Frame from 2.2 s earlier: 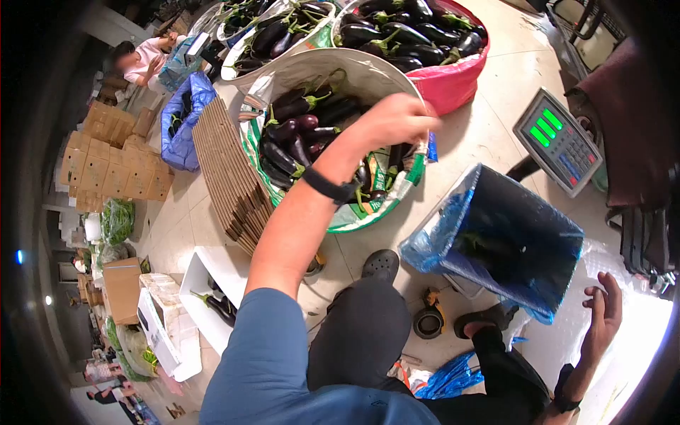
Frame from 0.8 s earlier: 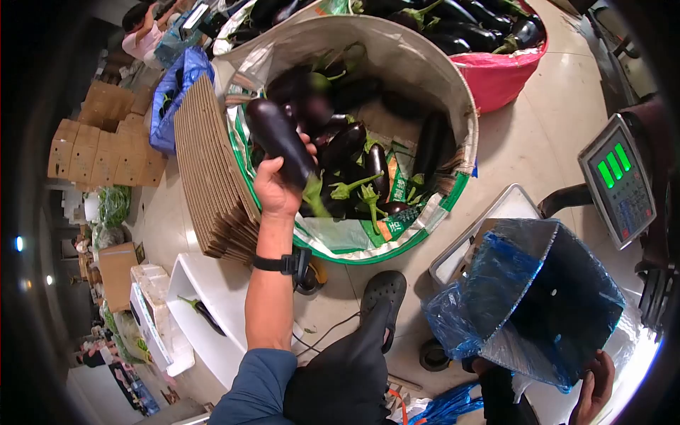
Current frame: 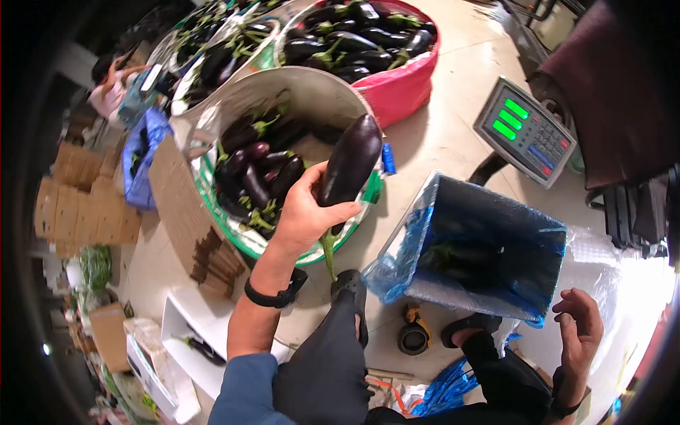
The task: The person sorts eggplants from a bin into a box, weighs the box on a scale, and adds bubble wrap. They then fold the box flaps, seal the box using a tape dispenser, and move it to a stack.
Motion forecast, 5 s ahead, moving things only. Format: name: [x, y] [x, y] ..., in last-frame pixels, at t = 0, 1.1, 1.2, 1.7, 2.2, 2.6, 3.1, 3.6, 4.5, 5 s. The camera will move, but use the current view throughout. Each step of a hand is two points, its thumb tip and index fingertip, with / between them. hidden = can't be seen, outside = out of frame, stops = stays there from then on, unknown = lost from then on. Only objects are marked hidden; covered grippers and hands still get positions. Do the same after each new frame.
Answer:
plump purple eggplant: [348, 165] [197, 331] [193, 336] stops
glossy dark eggplant: [228, 186] [228, 186] [228, 186] [228, 186] [230, 196] [266, 176] [316, 179] [365, 190] [474, 259] [474, 259]
left hand: [356, 210]/[342, 166] [169, 317]/[164, 315] [169, 286]/[164, 279] [259, 203]/[240, 212] [246, 204]/[247, 202] [259, 209]/[292, 192] [325, 223]/[320, 200] [342, 233]/[332, 185] [507, 242]/[511, 231] [283, 214]/[281, 197]
right hand: [563, 319]/[569, 292] [549, 314]/[555, 288] [542, 316]/[547, 291] [544, 302]/[546, 280] [534, 308]/[536, 287] [533, 318]/[538, 293] [538, 322]/[543, 301] [550, 328]/[557, 300] [577, 347]/[588, 324] [560, 328]/[563, 305]

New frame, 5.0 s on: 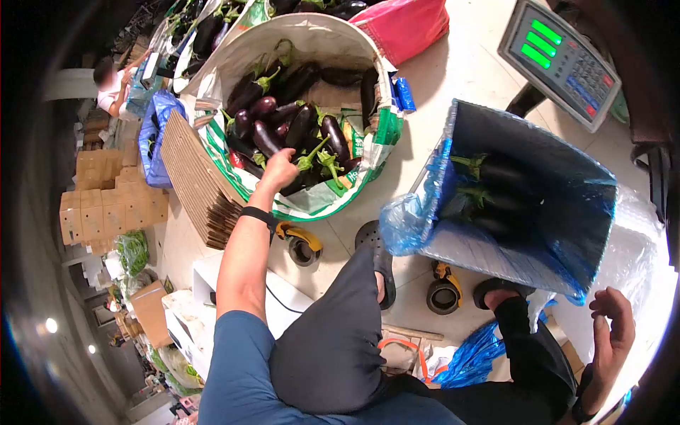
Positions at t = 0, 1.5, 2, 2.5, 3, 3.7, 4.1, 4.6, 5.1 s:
slender long-stemmed eggplant: [289, 173] [292, 89] [510, 248] [176, 309] hidden hidden hidden hidden hidden
large long-stemmed eggplant: hidden [295, 189] [405, 405] [490, 412] [588, 333] [564, 290] [503, 379] [643, 303] [557, 201]
dark purple eggplant: hidden hidden hidden [305, 183] [305, 183] [247, 161] [362, 348] [582, 394] [524, 238]
left hand: [296, 167]/[293, 149] [157, 104]/[193, 74] [90, 292]/[135, 129] [154, 303]/[146, 293] [272, 209]/[273, 195] [225, 163]/[256, 123] [235, 286]/[393, 241] unknown
right hand: [600, 319]/[607, 289] [576, 340]/[596, 307] outside/[493, 330] [555, 394]/[511, 357] [635, 329]/[594, 306] [594, 339]/[593, 256] [456, 366]/[594, 297] [615, 351]/[655, 297] [647, 322]/[656, 294]

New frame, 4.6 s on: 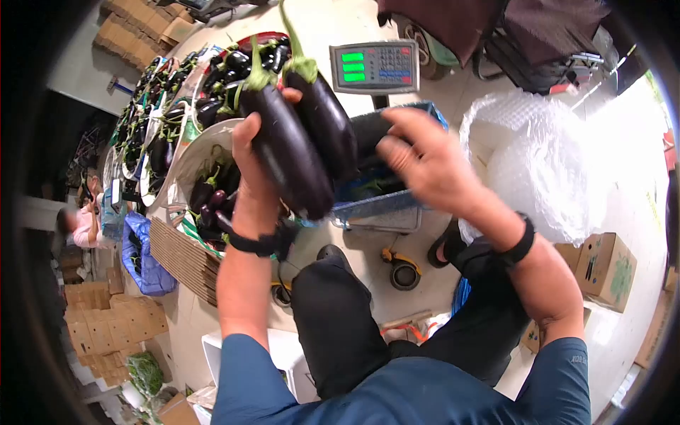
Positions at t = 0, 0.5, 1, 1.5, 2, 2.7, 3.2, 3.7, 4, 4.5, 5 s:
large long-stemmed eggplant: [324, 122] [386, 143] [372, 146] [382, 172] [357, 182] [357, 182] [357, 182] [357, 182] hidden hidden hidden
dark purple eggplant: [287, 149] [390, 179] [379, 180] [386, 196] [359, 200] [359, 200] [359, 200] [359, 200] hidden hidden hidden
reddish-purple eggplant: hidden hidden hidden hidden hidden [292, 216] [254, 203] [189, 227] [213, 205] [294, 117] [312, 88]
scratched purple eggplant: [268, 203] [268, 203] [268, 203] [268, 203] [268, 203] [266, 201] [257, 222] [226, 184] [292, 197] [346, 92] [364, 76]
left hand: [242, 116]/[302, 95] [390, 186]/[392, 165] [386, 189]/[373, 165] [390, 202]/[383, 190] [243, 116]/[243, 123] [287, 230]/[285, 213] [257, 208]/[255, 201] [171, 243]/[187, 198] [181, 228]/[239, 183] [260, 108]/[290, 94] [372, 106]/[298, 79]
right hand: [385, 148]/[389, 112] [476, 129]/[475, 114] [482, 140]/[478, 124] [474, 151]/[472, 139] [470, 152]/[463, 143] [392, 170]/[389, 161] [395, 174]/[394, 166] [355, 174]/[327, 129] [348, 209]/[332, 162] [335, 151]/[373, 109] [359, 152]/[404, 92]

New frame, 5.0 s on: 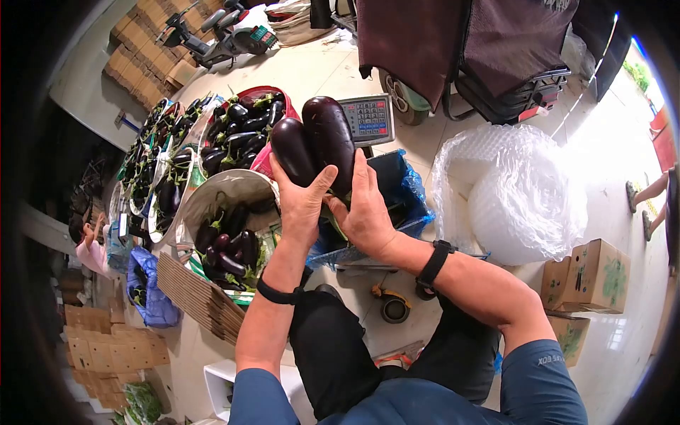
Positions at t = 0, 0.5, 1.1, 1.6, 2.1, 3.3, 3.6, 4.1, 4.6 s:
reddish-purple eggplant: [294, 152] [294, 152] [358, 197] [375, 210] [375, 210] hidden hidden hidden hidden
scratched purple eggplant: [330, 141] [313, 139] [374, 212] [377, 226] [377, 226] hidden hidden hidden hidden
long eggplant with a tan scar: [281, 212] [281, 212] [281, 212] [281, 212] [281, 212] [243, 216] [231, 223] [286, 211] [281, 217]
left hand: [334, 166]/[285, 144] [332, 167]/[292, 143] [363, 222]/[361, 186] [391, 215]/[393, 188] [252, 240]/[250, 240] [238, 237]/[254, 229] [225, 247]/[246, 240] [292, 228]/[287, 226] [257, 253]/[239, 245]
right hand: [331, 200]/[362, 150] [326, 216]/[341, 167] [355, 306]/[340, 280] [371, 307]/[350, 282] [380, 261]/[366, 250] [336, 272]/[331, 264] [331, 282]/[325, 273] [332, 278]/[325, 269] [346, 273]/[344, 267]

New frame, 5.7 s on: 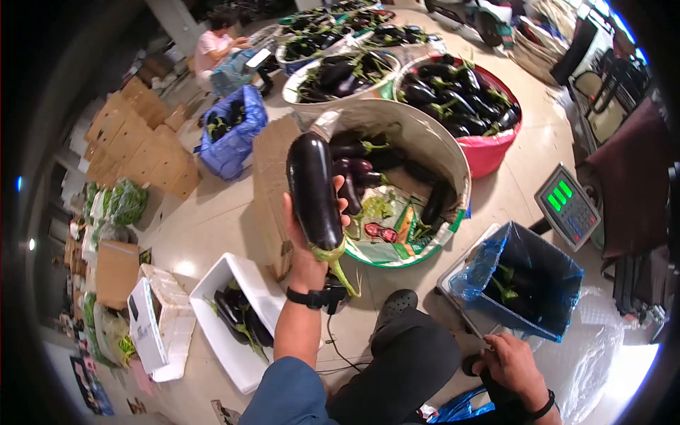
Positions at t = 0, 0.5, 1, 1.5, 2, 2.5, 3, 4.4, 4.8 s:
thick black eggplant: [314, 191] [254, 224] [254, 285] [180, 128] hidden hidden hidden hidden hidden
purple eggplant with a curved stem: [350, 194] [350, 194] [350, 194] [350, 194] [350, 194] [350, 194] [375, 182] [538, 250] [525, 284]
left hand: [281, 198]/[323, 170] [284, 240]/[245, 221] [253, 275]/[273, 275] [162, 133]/[189, 134] [274, 207]/[277, 210] [377, 221]/[357, 218] [377, 191]/[385, 196] [535, 272]/[540, 270] [518, 303]/[516, 298]
right hand: [485, 355]/[488, 341] [468, 351]/[470, 338] [462, 349]/[461, 335] [468, 339]/[467, 327] [468, 350]/[470, 337] [485, 349]/[488, 331] [495, 344]/[495, 324] [547, 383]/[555, 365] [549, 382]/[555, 365]

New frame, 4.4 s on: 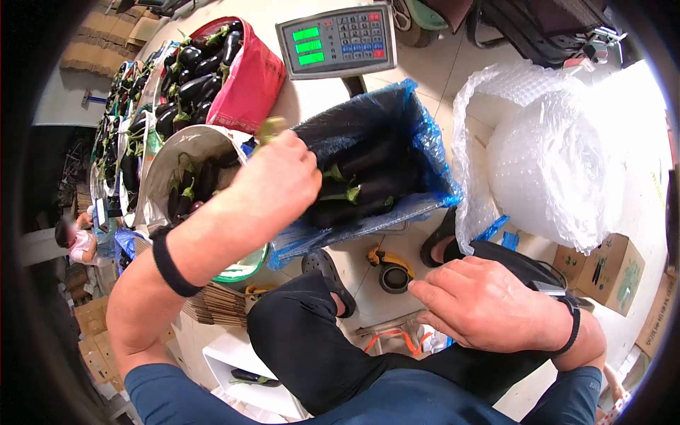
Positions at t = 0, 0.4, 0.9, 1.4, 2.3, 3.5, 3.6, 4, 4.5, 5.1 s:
purple eggplant with a curved stem: [278, 159] [329, 188] [346, 176] [300, 204] [312, 208] [322, 209] [312, 207] [305, 202] [308, 193] [311, 190]
left hand: [291, 191]/[303, 176] [328, 225]/[327, 218] [354, 219]/[363, 216] [229, 230]/[229, 229] [245, 261]/[246, 257] [206, 214]/[211, 217] [205, 211]/[210, 213] [201, 190]/[185, 179] [238, 210]/[238, 206] [209, 180]/[200, 170]
right hand: [438, 318]/[426, 289] [434, 321]/[425, 290] [423, 325]/[410, 292] [404, 308]/[395, 273] [348, 194]/[321, 170] [349, 219]/[330, 191] [339, 218]/[323, 186] [330, 201]/[320, 174] [332, 182]/[325, 162] [335, 175]/[333, 154]

